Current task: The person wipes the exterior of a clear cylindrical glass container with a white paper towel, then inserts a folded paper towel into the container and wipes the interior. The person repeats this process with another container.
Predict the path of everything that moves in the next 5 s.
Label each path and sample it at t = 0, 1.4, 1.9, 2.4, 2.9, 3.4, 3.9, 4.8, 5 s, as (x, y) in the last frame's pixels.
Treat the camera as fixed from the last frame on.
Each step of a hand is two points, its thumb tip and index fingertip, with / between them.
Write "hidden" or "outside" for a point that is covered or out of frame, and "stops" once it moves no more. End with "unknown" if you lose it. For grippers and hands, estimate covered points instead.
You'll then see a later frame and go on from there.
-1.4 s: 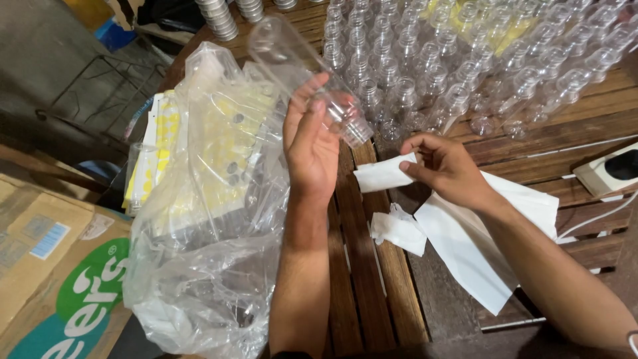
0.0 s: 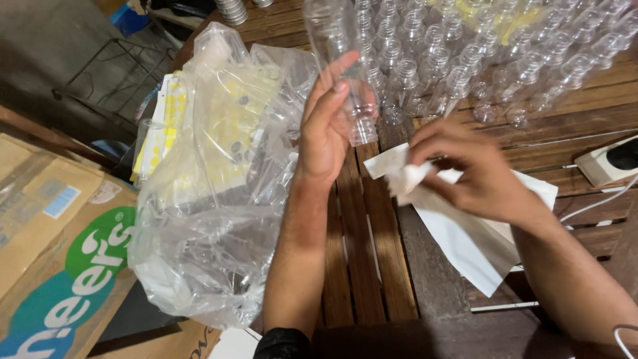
clear cylindrical bottle: (341, 66) (373, 158) (376, 158) (388, 168) (393, 167) (374, 171) (388, 178) (390, 181) (378, 168)
crumpled white paper towel: (408, 179) (363, 201) (375, 206) (404, 187) (389, 200) (379, 178) (392, 155) (399, 148) (390, 152)
left hand: (347, 87)/(358, 56) (354, 149)/(383, 163) (350, 146)/(388, 154) (371, 155)/(389, 156) (381, 155)/(404, 160) (358, 155)/(381, 160) (371, 155)/(396, 175) (378, 166)/(392, 168) (359, 157)/(378, 151)
right hand: (422, 179)/(410, 169) (371, 226)/(359, 216) (378, 219)/(369, 219) (405, 176)/(401, 161) (392, 197)/(383, 191) (387, 192)/(368, 175) (404, 166)/(389, 154) (410, 153)/(395, 125) (397, 163)/(388, 140)

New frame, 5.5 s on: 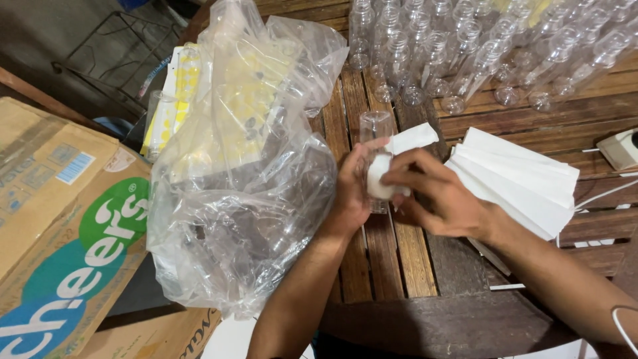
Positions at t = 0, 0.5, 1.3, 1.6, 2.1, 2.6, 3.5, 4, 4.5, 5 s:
clear cylindrical bottle: (377, 161) (385, 167) (390, 171) (375, 164) (374, 159) (376, 164) (400, 176) (399, 176) (396, 175) (393, 179)
crumpled white paper towel: (382, 177) (382, 175) (394, 155) (374, 181) (373, 191) (375, 184) (413, 138) (422, 134) (453, 126) (421, 145)
left hand: (356, 145)/(385, 140) (375, 144)/(396, 143) (375, 153)/(395, 148) (365, 148)/(381, 145) (358, 143)/(377, 131) (361, 148)/(382, 137) (393, 162)/(404, 149) (385, 157)/(402, 145) (388, 165)/(406, 143) (381, 154)/(403, 145)
right hand: (400, 195)/(379, 181) (391, 186)/(381, 179) (415, 160)/(400, 161) (417, 156)/(402, 153) (416, 163)/(402, 159) (395, 196)/(378, 186) (433, 143)/(414, 144) (431, 133)/(423, 127) (452, 130)/(442, 99) (423, 144)/(420, 129)

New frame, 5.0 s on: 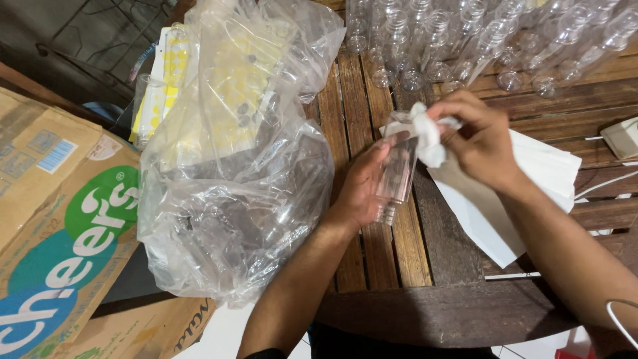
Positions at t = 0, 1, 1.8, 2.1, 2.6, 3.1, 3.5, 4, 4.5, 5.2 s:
clear cylindrical bottle: (397, 170) (385, 159) (379, 160) (381, 160) (377, 157) (379, 159) stops
crumpled white paper towel: (427, 135) (372, 187) (373, 171) (385, 153) (385, 178) (388, 173) (396, 173) (405, 161) (406, 140) (385, 167)
left hand: (385, 144)/(407, 134) (372, 141)/(391, 135) (367, 135)/(389, 129) (366, 135)/(392, 127) (358, 139)/(381, 127) (358, 137)/(389, 129) (362, 137)/(393, 130) (364, 137)/(398, 135) (366, 136)/(394, 139) (363, 138)/(385, 140)
right hand: (429, 133)/(427, 117) (378, 197)/(361, 196) (394, 173)/(376, 172) (398, 165)/(385, 162) (396, 174)/(391, 167) (415, 163)/(388, 149) (417, 172)/(394, 154) (414, 185)/(399, 160) (413, 156)/(404, 146) (390, 177)/(380, 168)

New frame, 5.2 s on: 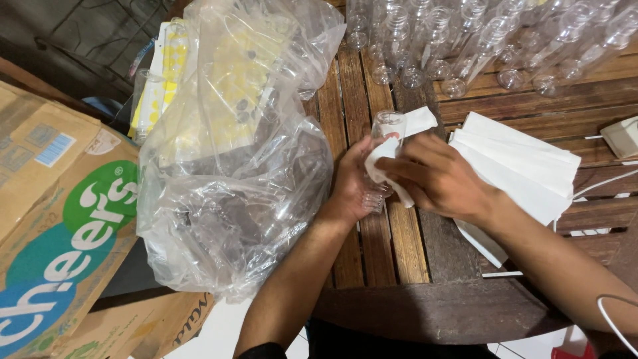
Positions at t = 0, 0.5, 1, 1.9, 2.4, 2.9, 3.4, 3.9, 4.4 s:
clear cylindrical bottle: (382, 160) (395, 178) (395, 184) (394, 180) (385, 174) (384, 172) (391, 174) (395, 167) (390, 168)
crumpled white paper towel: (386, 166) (400, 176) (400, 166) (408, 158) (400, 163) (395, 144) (402, 163) (394, 159) (393, 159)
left hand: (364, 136)/(386, 139) (391, 151)/(410, 160) (395, 150)/(419, 156) (390, 151)/(407, 153) (385, 143)/(398, 136) (389, 150)/(399, 146) (394, 146)/(400, 144) (392, 138)/(400, 148) (382, 140)/(401, 136)
right hand: (391, 176)/(381, 167) (397, 166)/(370, 132) (403, 144)/(375, 114) (410, 129)/(403, 89) (392, 150)/(388, 139) (380, 161)/(370, 162) (396, 142)/(380, 149) (383, 183)/(368, 188) (390, 180)/(370, 188)

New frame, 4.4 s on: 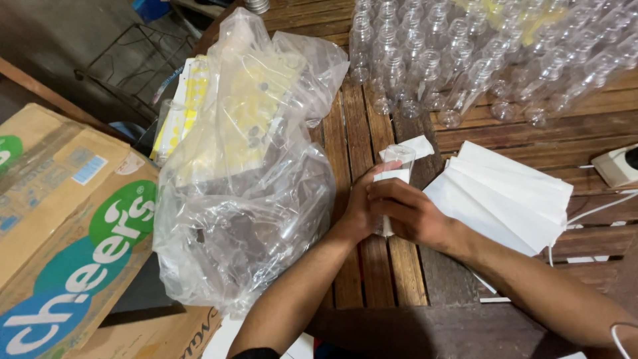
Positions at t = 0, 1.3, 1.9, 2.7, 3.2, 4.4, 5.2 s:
clear cylindrical bottle: (390, 193) (395, 204) (398, 213) (402, 205) (394, 218) (389, 216) (390, 216)
crumpled white paper towel: (392, 185) (404, 200) (406, 189) (408, 175) (411, 209) (395, 183) (400, 176)
left hand: (383, 168)/(399, 165) (388, 178)/(406, 169) (394, 174)/(412, 169) (382, 176)/(405, 175) (390, 182)/(412, 175) (374, 168)/(389, 173) (379, 173)/(389, 170)
right hand: (389, 204)/(371, 212) (397, 198)/(379, 189) (409, 206)/(394, 198) (390, 218)/(387, 209) (410, 196)/(398, 203) (388, 212)/(378, 219) (382, 210)/(371, 198)

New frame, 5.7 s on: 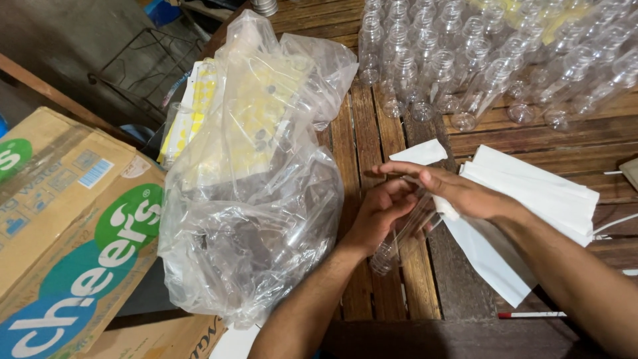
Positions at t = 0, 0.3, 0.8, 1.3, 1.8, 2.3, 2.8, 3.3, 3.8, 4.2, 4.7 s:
clear cylindrical bottle: (405, 227) (406, 224) (405, 231) (404, 227) (404, 222) (410, 206) (420, 206) (416, 204) (396, 189) stops
crumpled white paper towel: (444, 206) (433, 204) (437, 211) (417, 206) (439, 181) (464, 153) (461, 163) (436, 178) (413, 170) (398, 169) (410, 176)
left hand: (424, 201)/(429, 197) (420, 193)/(425, 188) (420, 195)/(421, 202) (408, 188)/(408, 189) (408, 183)/(406, 171) (404, 195)/(419, 185) (422, 216)/(423, 181) (419, 218)/(412, 178) (402, 199)/(389, 164) (395, 198)/(385, 166) (396, 193)/(387, 160)
right hand: (418, 168)/(380, 164) (417, 177)/(380, 169) (416, 188)/(376, 180) (410, 186)/(388, 164) (405, 180)/(393, 148) (498, 124)/(447, 109) (491, 125)/(431, 123) (460, 169)/(409, 153) (431, 196)/(421, 155) (412, 193)/(398, 179) (418, 189)/(412, 177)

